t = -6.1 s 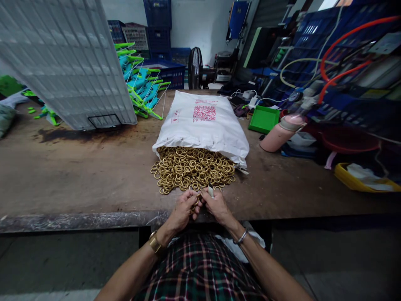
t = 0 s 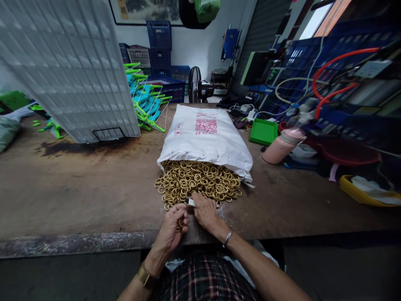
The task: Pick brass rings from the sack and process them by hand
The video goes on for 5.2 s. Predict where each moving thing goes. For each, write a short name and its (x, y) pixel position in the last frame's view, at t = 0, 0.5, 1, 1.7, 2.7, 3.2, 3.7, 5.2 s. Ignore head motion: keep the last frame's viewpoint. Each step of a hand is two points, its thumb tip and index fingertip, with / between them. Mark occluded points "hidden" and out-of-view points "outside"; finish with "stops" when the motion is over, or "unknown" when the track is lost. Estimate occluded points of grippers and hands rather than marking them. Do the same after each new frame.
small knife with white handle: (190, 202) (204, 204) (204, 203) (205, 203) (204, 209) (199, 213) (193, 213) (203, 201)
brass ring: hidden (193, 208) (194, 208) (195, 209) (196, 213) (194, 214) (188, 218) hidden
left hand: (186, 208)/(185, 207) (195, 209)/(196, 207) (194, 206)/(193, 212) (198, 207)/(197, 215) (195, 213)/(196, 220) (193, 213)/(193, 218) (189, 220)/(188, 227) (185, 212)/(185, 210)
right hand: (197, 204)/(193, 202) (194, 208)/(198, 213) (195, 200)/(198, 209) (197, 204)/(199, 209) (197, 206)/(198, 214) (204, 218)/(197, 216) (201, 219)/(194, 214) (195, 204)/(196, 207)

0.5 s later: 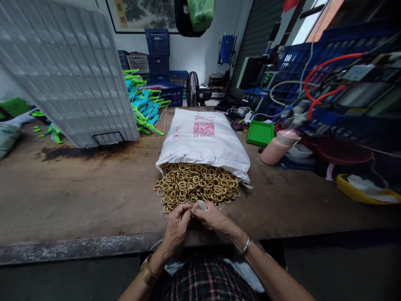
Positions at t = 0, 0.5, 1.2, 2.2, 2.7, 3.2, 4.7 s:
small knife with white handle: (202, 205) (202, 204) (203, 205) (202, 210) (198, 215) (192, 215) (201, 202)
brass ring: (192, 210) (192, 210) (193, 211) (194, 215) (192, 216) (186, 220) hidden
left hand: (193, 210)/(194, 208) (192, 208)/(191, 213) (196, 209)/(196, 216) (194, 215)/(194, 222) (192, 214)/(192, 220) (187, 221)/(186, 228) (183, 214)/(183, 212)
right hand: (192, 209)/(196, 214) (194, 202)/(196, 211) (195, 205)/(198, 210) (195, 207)/(196, 216) (202, 220)/(195, 218) (199, 220)/(193, 215) (193, 206)/(194, 209)

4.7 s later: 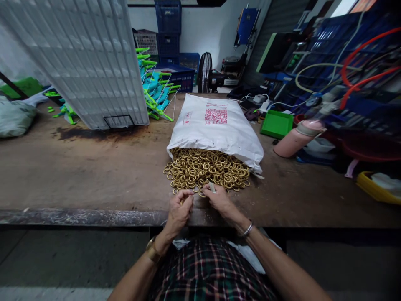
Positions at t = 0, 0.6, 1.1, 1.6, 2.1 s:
small knife with white handle: (211, 187) (209, 193) (209, 195) (202, 201) (198, 188)
handful of brass rings: (182, 201) (187, 203) (187, 207) (186, 210) (185, 214)
left hand: (194, 196)/(193, 194) (200, 197)/(201, 200) (200, 197)/(198, 202) (198, 198)/(196, 204) (187, 197)/(189, 205)
right hand: (203, 190)/(204, 193) (199, 193)/(202, 199) (204, 194)/(204, 201) (206, 207)/(199, 203) (198, 191)/(199, 188)

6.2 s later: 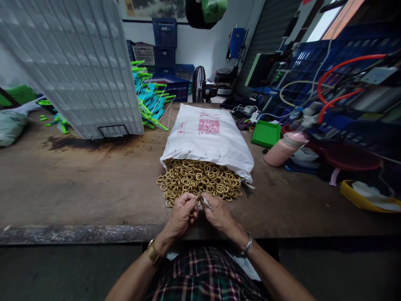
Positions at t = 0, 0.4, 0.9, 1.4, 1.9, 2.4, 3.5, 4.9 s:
small knife with white handle: (206, 201) (202, 204) (207, 199) (197, 203) (201, 207) (209, 205) (204, 215) (205, 203)
handful of brass rings: (191, 214) (187, 214) (182, 215) (178, 219) (184, 217) (189, 215) (193, 229) (175, 267)
brass ring: hidden hidden hidden hidden (194, 208) (200, 209) (201, 213) hidden
left hand: (197, 197)/(196, 203) (198, 200)/(196, 206) (187, 199)/(185, 205) (182, 204)/(183, 204) (192, 205)/(191, 207) (201, 211)/(202, 217) (200, 213)/(198, 218) (187, 250)/(185, 251)
right hand: (205, 202)/(201, 205) (207, 209)/(199, 207) (209, 202)/(205, 201) (200, 205)/(198, 201) (201, 208)/(198, 206) (202, 204)/(203, 216) (204, 217)/(202, 222) (206, 204)/(206, 197)

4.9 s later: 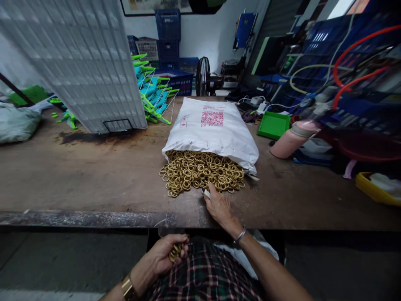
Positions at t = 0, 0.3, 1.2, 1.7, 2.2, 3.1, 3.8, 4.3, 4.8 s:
small knife with white handle: (207, 193) (207, 193) (201, 170) (215, 187) (213, 196) (205, 204) (198, 198) (192, 191) (202, 194)
brass ring: hidden hidden hidden (203, 194) (204, 200) (202, 200) (200, 211) (178, 211) hidden
right hand: (207, 195)/(207, 187) (207, 194)/(206, 190) (204, 173)/(202, 171) (202, 188)/(202, 189) (205, 195)/(208, 204) (210, 209)/(203, 207) (200, 203)/(197, 199) (196, 194)/(193, 191) (194, 195)/(194, 199)

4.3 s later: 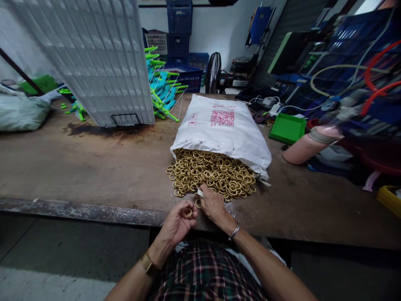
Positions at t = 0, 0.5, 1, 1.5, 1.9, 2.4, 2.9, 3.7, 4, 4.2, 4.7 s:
small knife with white handle: (200, 192) (211, 197) (213, 202) (206, 207) (202, 202) (205, 200) (213, 197) (214, 200) (213, 200) (212, 200) (205, 208)
brass ring: (187, 212) hidden hidden hidden hidden (180, 217) hidden hidden hidden hidden hidden
brass ring: (199, 204) (201, 203) (204, 202) (201, 205) (185, 204) hidden hidden hidden hidden hidden hidden
left hand: (190, 201)/(191, 205) (201, 200)/(198, 206) (201, 201)/(201, 208) (202, 204)/(200, 213) (185, 199)/(185, 207) (186, 199)/(186, 204) (204, 200)/(203, 207) (202, 203)/(203, 208) (202, 203)/(202, 210) stops
right hand: (204, 196)/(200, 192) (203, 197)/(203, 202) (208, 201)/(206, 205) (209, 211)/(202, 207) (201, 204)/(201, 201) (205, 202)/(202, 201) (205, 197)/(205, 199) (205, 198)/(205, 205) (204, 199)/(206, 208) (203, 201)/(205, 208) (210, 214)/(203, 212)

